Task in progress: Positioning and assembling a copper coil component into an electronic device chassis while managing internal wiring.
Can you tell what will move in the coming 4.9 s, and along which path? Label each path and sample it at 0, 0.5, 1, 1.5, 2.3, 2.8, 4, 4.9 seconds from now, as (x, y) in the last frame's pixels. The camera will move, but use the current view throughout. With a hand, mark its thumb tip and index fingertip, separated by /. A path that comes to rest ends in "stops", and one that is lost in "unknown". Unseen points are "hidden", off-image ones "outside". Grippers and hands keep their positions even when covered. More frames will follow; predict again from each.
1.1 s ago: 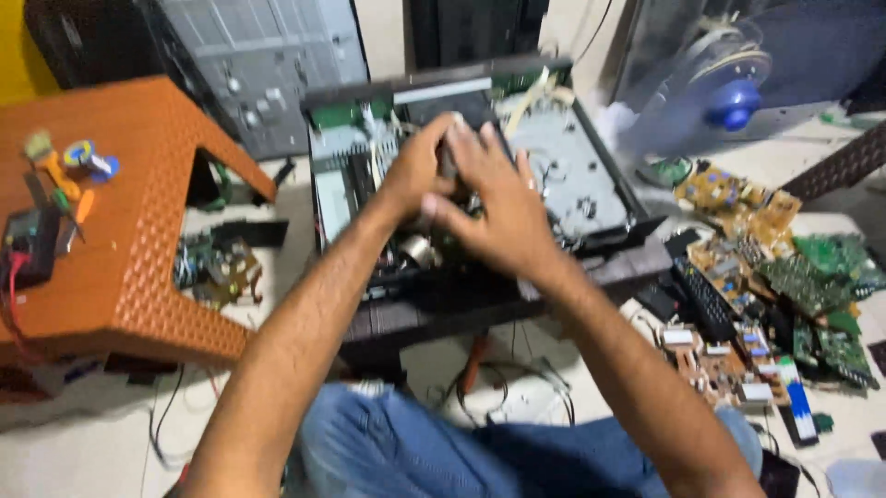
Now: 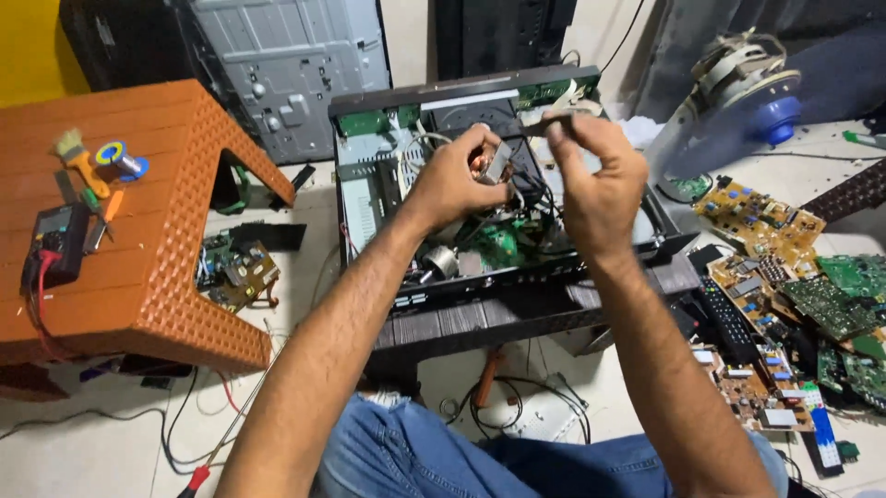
small gray sandpaper piece: (556, 123) (496, 156) (507, 162) (505, 163) (506, 171) (510, 172) (525, 151) (520, 151)
left hand: (514, 195)/(498, 154) (518, 198)/(504, 158) (512, 204)/(502, 161) (508, 205)/(499, 159) (511, 208)/(502, 152) (514, 215)/(505, 161) (517, 195)/(504, 153) (516, 200)/(502, 153)
right hand: (551, 132)/(548, 120) (486, 167)/(504, 135) (508, 177)/(515, 164) (507, 183)/(518, 175) (504, 179)/(516, 177) (506, 184)/(516, 180) (514, 163)/(526, 162) (516, 156)/(523, 153)

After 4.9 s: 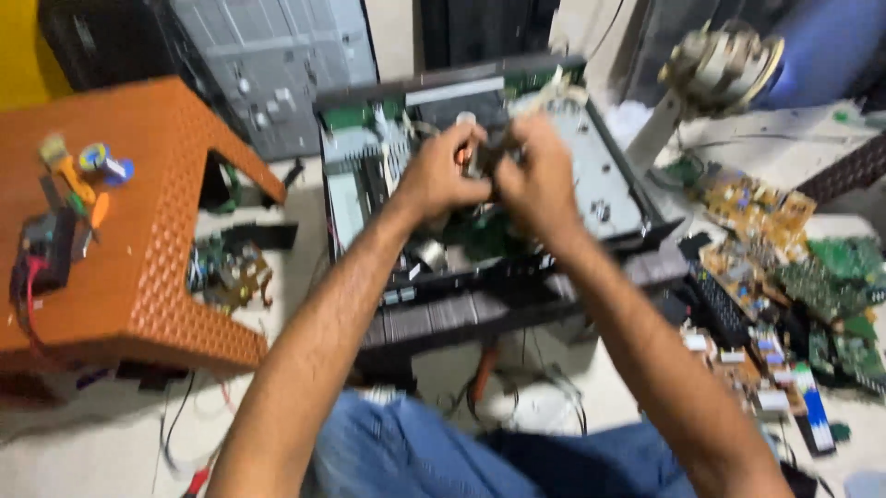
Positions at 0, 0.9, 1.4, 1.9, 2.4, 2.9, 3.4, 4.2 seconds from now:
small gray sandpaper piece: (498, 147) (491, 149) (497, 145) (496, 150) (486, 154) (485, 163) (488, 158) (489, 154)
right hand: (494, 152)/(501, 149) (482, 160)/(494, 150) (496, 158)/(507, 147) (492, 166)/(500, 153) (473, 171)/(484, 168) (469, 178)/(483, 178) (478, 176)/(487, 167) (484, 170)/(490, 154)

